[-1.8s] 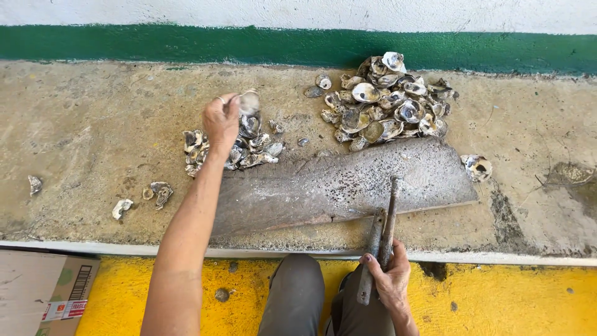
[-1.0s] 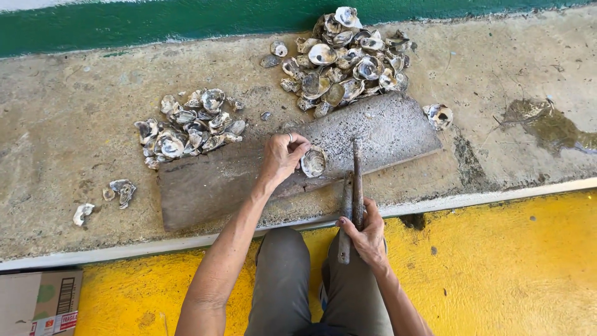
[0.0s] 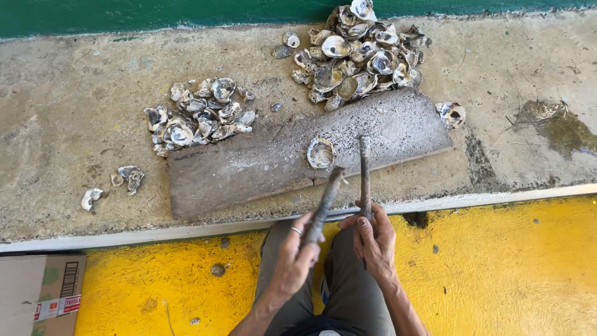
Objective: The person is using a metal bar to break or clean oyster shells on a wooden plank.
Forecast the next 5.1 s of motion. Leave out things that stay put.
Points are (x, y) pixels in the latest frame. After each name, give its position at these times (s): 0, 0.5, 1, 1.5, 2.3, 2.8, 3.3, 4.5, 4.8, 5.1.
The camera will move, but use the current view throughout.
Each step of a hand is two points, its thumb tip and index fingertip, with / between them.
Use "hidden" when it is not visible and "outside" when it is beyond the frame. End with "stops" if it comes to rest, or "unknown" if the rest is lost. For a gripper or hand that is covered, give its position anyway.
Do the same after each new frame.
dark metal striking bar: (365, 182) (363, 192) (362, 188) (350, 162) (387, 133) (372, 140) (349, 155) (363, 155) (360, 162) (361, 164)
grey rod with spike: (323, 210) (304, 178) (307, 177) (315, 179) (315, 178) (314, 178) (312, 178) (348, 204) (350, 211) (350, 212)
round beige oyster shell: (321, 153) (321, 153) (321, 153) (321, 153) (321, 153) (321, 153) (321, 153) (314, 148) (293, 143) (315, 95)
left hand: (316, 243)/(314, 213) (297, 201)/(295, 182) (301, 197)/(297, 178) (308, 199)/(304, 171) (308, 199)/(303, 171) (308, 198)/(302, 171) (306, 198)/(300, 172) (316, 149)/(311, 140) (288, 139)/(286, 129) (308, 88)/(307, 83)
right hand: (363, 217)/(359, 203) (363, 225)/(358, 213) (368, 220)/(365, 205) (369, 197)/(367, 167) (406, 185)/(411, 159) (391, 185)/(389, 163) (374, 188)/(366, 165) (345, 197)/(367, 165) (350, 199)/(358, 175) (349, 202)/(360, 177)

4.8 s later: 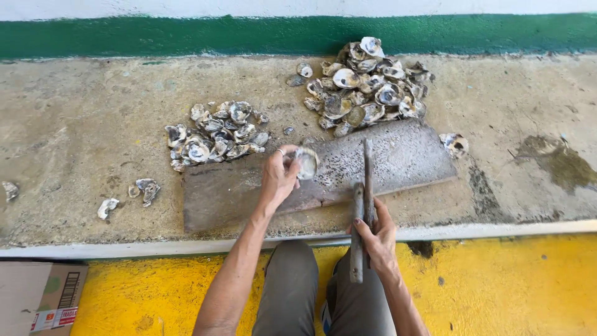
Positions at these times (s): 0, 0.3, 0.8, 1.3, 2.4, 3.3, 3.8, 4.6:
dark metal striking bar: (368, 185) (369, 186) (371, 190) (372, 190) (373, 190) (368, 190) (366, 179) (354, 176)
grey rod with spike: (357, 232) (357, 234) (356, 235) (357, 234) (352, 224) (305, 184) (313, 187) (313, 188)
round beige oyster shell: (305, 163) (328, 119) (358, 49) stops
grey and white oyster shell: (240, 112) (240, 112) (240, 112) (261, 106) (338, 166) stops
left hand: (300, 159)/(299, 150) (322, 113)/(321, 108) (235, 121)/(238, 94) (259, 102)/(260, 96) (358, 258)/(344, 216) (297, 197)/(296, 183) (306, 204)/(302, 183) (304, 203)/(301, 180)
right hand: (357, 221)/(366, 197) (357, 223)/(367, 199) (356, 224)/(363, 206) (357, 224)/(363, 207) (350, 222)/(359, 208) (361, 220)/(363, 203) (375, 214)/(383, 185) (376, 212)/(372, 187)

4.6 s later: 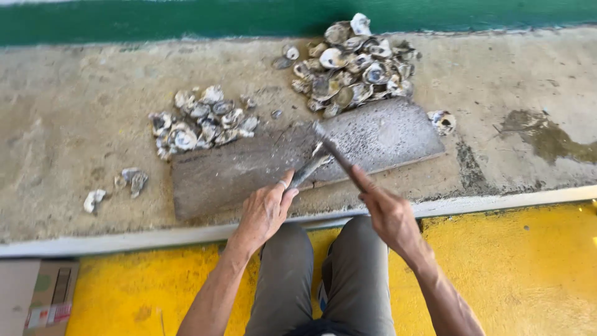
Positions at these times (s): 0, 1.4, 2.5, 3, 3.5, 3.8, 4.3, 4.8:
dark metal striking bar: (341, 161) (337, 152) (341, 159) (333, 165) (343, 161) (341, 167) (361, 169) (359, 169)
grey rod with spike: (301, 175) (300, 174) (317, 184) (335, 207) (338, 205) (336, 208) (350, 218) (349, 216)
grey and white oyster shell: (323, 153) (323, 153) (323, 153) (323, 153) (324, 153) (320, 152) (308, 151) (331, 89)
left hand: (293, 191)/(288, 168) (293, 191)/(287, 170) (316, 213)/(304, 185) (309, 148)/(306, 139) (324, 157)/(319, 146) (321, 162)/(313, 149) (302, 158)/(295, 140) (322, 88)/(323, 78)
right hand: (365, 195)/(359, 171) (361, 190)/(357, 166) (332, 198)/(348, 168) (327, 201)/(343, 172) (332, 200)/(350, 172) (330, 204)/(347, 174) (349, 204)/(357, 184) (348, 204)/(355, 184)

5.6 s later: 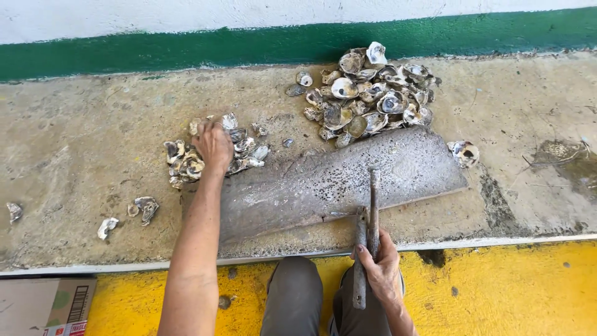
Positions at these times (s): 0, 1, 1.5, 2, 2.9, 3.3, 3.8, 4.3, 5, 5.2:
dark metal striking bar: (374, 212) (376, 215) (376, 216) (375, 217) (382, 215) (386, 216) (387, 217) (386, 216) (334, 206) (327, 212)
grey rod with spike: (360, 258) (356, 258) (357, 258) (356, 259) (358, 253) (329, 248) (288, 224) (293, 224) stops
white oyster shell: (229, 122) (225, 116) (237, 122) (324, 186) (320, 201) stops
left hand: (223, 136)/(218, 120) (227, 128)/(222, 120) (230, 119)/(229, 117) (320, 183)/(316, 178) (363, 300)/(343, 253) (320, 276)/(325, 259) (284, 247)/(281, 232) (288, 248)/(281, 227) (293, 246)/(283, 220) (292, 247)/(281, 220)
right hand: (359, 247)/(366, 229) (357, 247)/(361, 235) (355, 247)/(360, 238) (356, 248)/(360, 239) (355, 251)/(362, 243) (368, 248)/(367, 231) (366, 248)/(366, 232) (367, 249)/(368, 230) (359, 247)/(350, 217) (358, 256)/(352, 228)

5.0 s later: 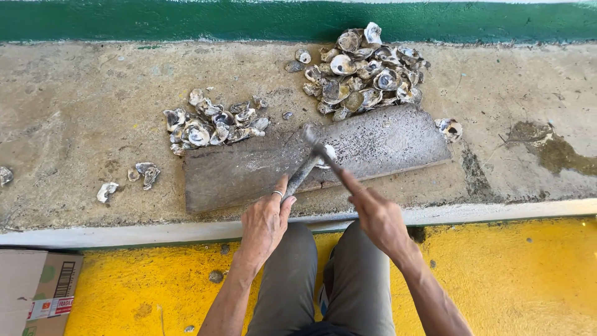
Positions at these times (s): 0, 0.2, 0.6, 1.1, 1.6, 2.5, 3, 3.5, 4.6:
dark metal striking bar: (332, 163) (330, 159) (332, 156) (324, 159) (326, 160) (344, 140) (342, 146) (335, 158) (342, 165)
grey rod with spike: (298, 179) (295, 178) (296, 179) (294, 180) (296, 180) (293, 177) (294, 175) (316, 187) (338, 207)
left hand: (293, 199)/(284, 175) (292, 199)/(282, 175) (291, 197)/(283, 174) (291, 197)/(282, 175) (292, 200)/(284, 178) (289, 198)/(280, 176) (290, 195)/(281, 174) (318, 223)/(296, 186) (318, 163)/(316, 158)
right hand: (353, 200)/(346, 172) (356, 199)/(353, 170) (355, 195)/(351, 169) (344, 196)/(339, 167) (347, 195)/(343, 167) (362, 183)/(361, 157) (358, 184)/(357, 159) (331, 197)/(344, 172) (333, 205)/(348, 177)

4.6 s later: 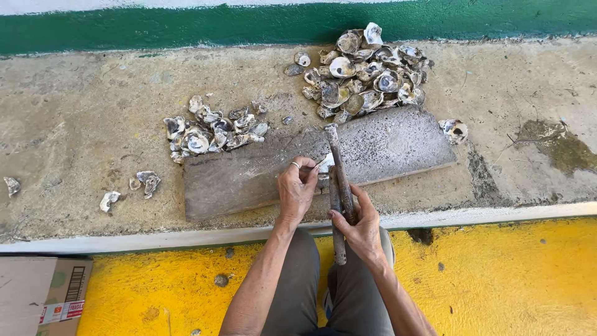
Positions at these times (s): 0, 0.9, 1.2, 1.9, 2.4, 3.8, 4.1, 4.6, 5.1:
dark metal striking bar: (340, 173) (365, 173) (367, 175) (364, 175) (364, 175) (337, 160) (337, 166) (337, 166) (327, 167)
grey rod with spike: (337, 216) (357, 217) (358, 219) (354, 218) (353, 218) (356, 205) (348, 209) (352, 207) (348, 204)
white oyster shell: (325, 163) (306, 152) (375, 53) hidden hidden hidden hidden hidden hidden
small mottled oyster shell: hidden hidden hidden (209, 113) (209, 114) (308, 164) (319, 159) stops
left hand: (316, 170)/(314, 165) (294, 142)/(295, 143) (332, 68)/(316, 47) (206, 117)/(211, 109) (205, 117)/(208, 112) (297, 153)/(302, 153) (311, 162)/(311, 144) (314, 174)/(319, 149) (315, 188)/(311, 174)
right hand: (332, 213)/(347, 184) (354, 208)/(364, 186) (355, 211)/(366, 189) (351, 211)/(359, 192) (351, 211)/(359, 193) (343, 201)/(356, 170) (338, 203)/(352, 175) (341, 204)/(354, 177) (334, 200)/(342, 173)

